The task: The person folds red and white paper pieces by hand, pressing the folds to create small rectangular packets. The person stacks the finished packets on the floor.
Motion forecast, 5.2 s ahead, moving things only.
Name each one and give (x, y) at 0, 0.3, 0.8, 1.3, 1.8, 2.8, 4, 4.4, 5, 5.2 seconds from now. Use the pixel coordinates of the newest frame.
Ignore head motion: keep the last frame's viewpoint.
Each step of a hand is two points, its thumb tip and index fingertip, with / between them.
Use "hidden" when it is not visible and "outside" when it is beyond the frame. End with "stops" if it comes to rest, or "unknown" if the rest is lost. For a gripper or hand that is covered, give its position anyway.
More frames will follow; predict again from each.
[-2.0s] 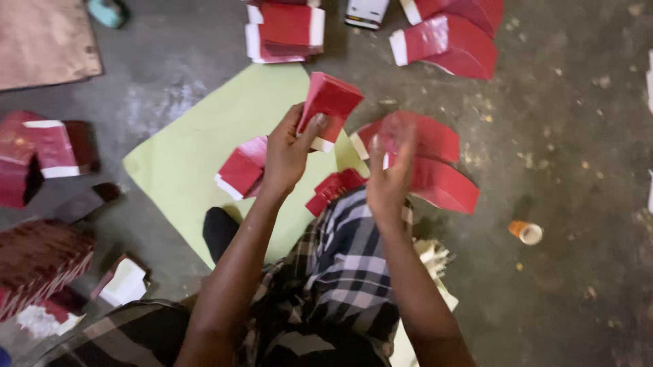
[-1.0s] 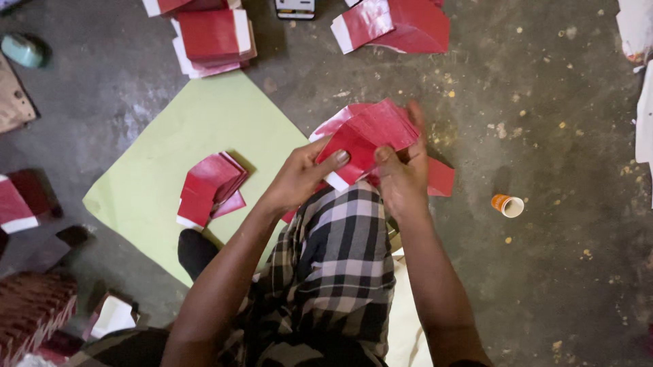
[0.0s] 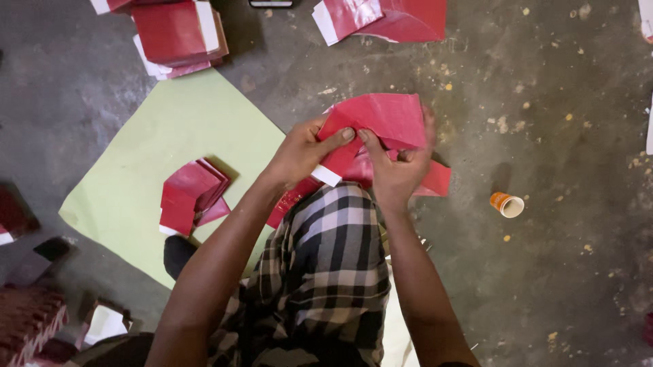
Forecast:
stack of red and white paper pieces: (372, 124) (376, 91) (394, 68) (394, 59) (387, 58) (385, 59) (390, 60) (373, 50) stops
stack of red and white paper pieces: (192, 196) (192, 196) (192, 196) (192, 196) (192, 196) (192, 196) (192, 196) (192, 196) (206, 182) (214, 188)
left hand: (351, 135)/(360, 134) (355, 102)/(357, 105) (395, 69)/(391, 64) (380, 60)/(387, 32) (377, 63)/(399, 36) (368, 59)/(391, 31) (372, 65)/(378, 33) (168, 186)/(172, 165) (206, 198)/(181, 159) (213, 204)/(190, 174)
right hand: (371, 131)/(431, 106) (412, 116)/(423, 89) (390, 72)/(407, 50) (380, 53)/(392, 33) (388, 45)/(425, 18) (408, 51)/(432, 54) (432, 61)/(430, 71) (398, 90)/(398, 91) (218, 186)/(231, 160) (225, 187)/(233, 163)

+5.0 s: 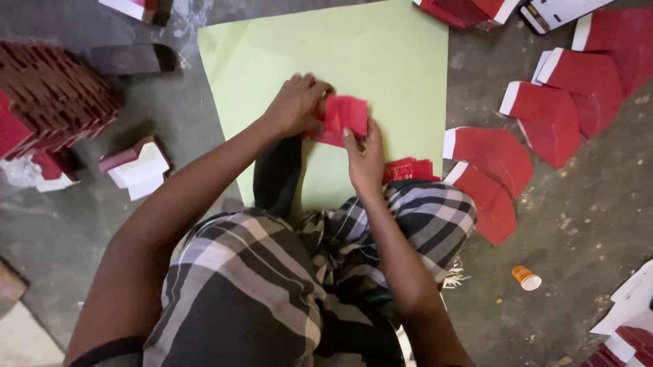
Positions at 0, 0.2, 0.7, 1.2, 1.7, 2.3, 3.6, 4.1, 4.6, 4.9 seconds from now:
stack of red and white paper pieces: (342, 117) (341, 126) (342, 129) (337, 132) (347, 129) (312, 117) (322, 148) (319, 137) (304, 124) (308, 121)
left hand: (329, 129)/(339, 84) (331, 139)/(333, 100) (333, 149)/(343, 117) (321, 149)/(325, 126) (336, 142)/(339, 103) (309, 146)/(303, 100) (317, 148)/(331, 145) (310, 147)/(319, 130) (299, 152)/(301, 106) (284, 107)/(299, 100)
right hand: (345, 127)/(361, 112) (346, 131)/(361, 115) (340, 137)/(364, 118) (337, 156)/(369, 111) (350, 133)/(365, 119) (324, 160)/(383, 138) (324, 143)/(372, 100) (354, 125)/(375, 94) (303, 156)/(321, 107) (338, 130)/(340, 86)

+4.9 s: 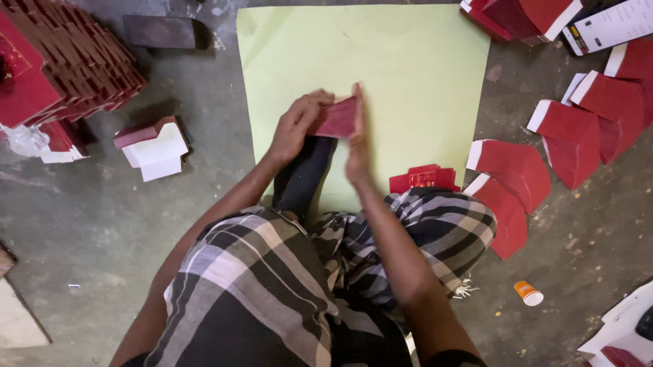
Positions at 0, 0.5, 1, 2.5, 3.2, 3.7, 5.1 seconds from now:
stack of red and white paper pieces: (335, 118) (338, 120) (335, 120) (362, 116) (359, 146) (355, 165) (335, 127)
left hand: (312, 101)/(327, 95) (319, 103)/(326, 98) (318, 105)/(325, 101) (362, 136)/(354, 121) (349, 155)/(356, 156) (342, 167)/(352, 165) (325, 107)/(331, 106)
right hand: (367, 131)/(370, 85) (362, 124)/(367, 97) (341, 141)/(363, 97) (401, 110)/(428, 88) (381, 150)/(410, 118) (398, 173)/(429, 146) (338, 135)/(363, 100)

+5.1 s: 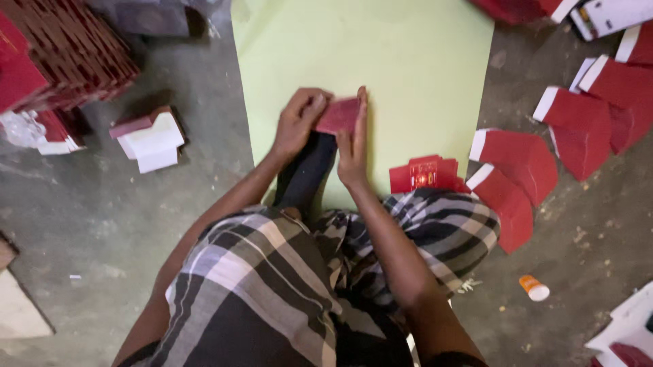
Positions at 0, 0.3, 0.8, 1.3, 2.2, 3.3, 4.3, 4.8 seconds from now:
right hand: (340, 124)/(367, 87) (357, 126)/(388, 90) (378, 131)/(409, 93) (324, 137)/(350, 103) (320, 141)/(343, 100) (326, 144)/(352, 108) (317, 144)/(347, 110) (368, 126)/(382, 90)

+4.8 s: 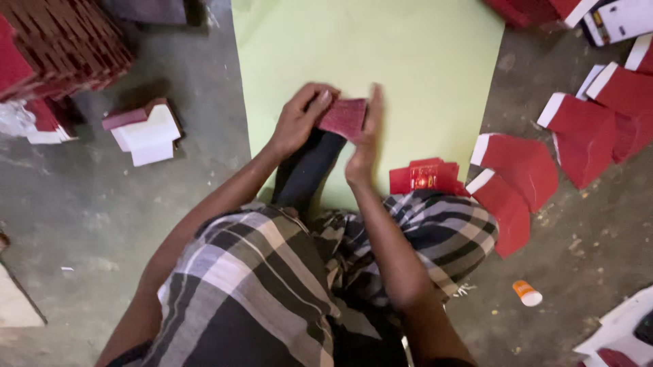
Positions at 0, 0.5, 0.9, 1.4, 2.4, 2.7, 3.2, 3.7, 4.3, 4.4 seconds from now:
stack of red and white paper pieces: (343, 117) (342, 117) (342, 117) (347, 90) (329, 117) (337, 120) (334, 108) (339, 86) (335, 116) (338, 116)
left hand: (333, 94)/(340, 91) (333, 97)/(335, 92) (339, 122)/(336, 91) (339, 100)/(330, 74) (322, 93)/(327, 94) (327, 89)/(330, 92) (330, 119)/(326, 89) (337, 93)/(325, 66) (321, 92)/(328, 93) (323, 94)/(330, 96)
right hand: (370, 126)/(386, 88) (411, 117)/(406, 74) (392, 101)/(347, 88) (353, 114)/(376, 93) (330, 132)/(350, 89) (367, 80)/(338, 85) (382, 95)/(336, 84) (345, 121)/(360, 97) (363, 129)/(373, 83) (365, 129)/(379, 89)

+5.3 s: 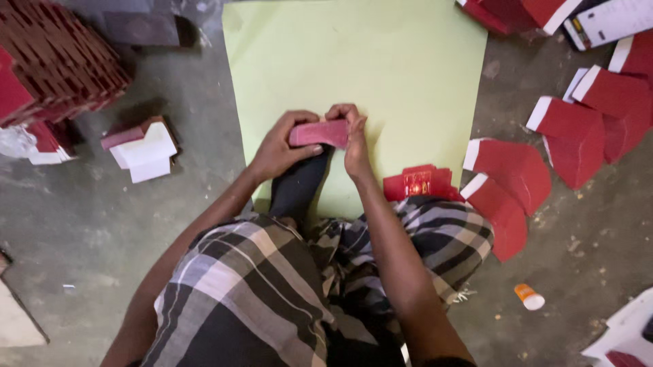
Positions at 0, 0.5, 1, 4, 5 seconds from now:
stack of red and white paper pieces: (320, 135) (359, 128) (400, 79) hidden outside
left hand: (326, 139)/(321, 112) (362, 143)/(352, 119) (395, 89)/(385, 62) unknown
right hand: (369, 107)/(327, 104) (409, 86)/(366, 105) (420, 120)/(444, 89) (355, 139)/(358, 125) (352, 125)/(356, 113)

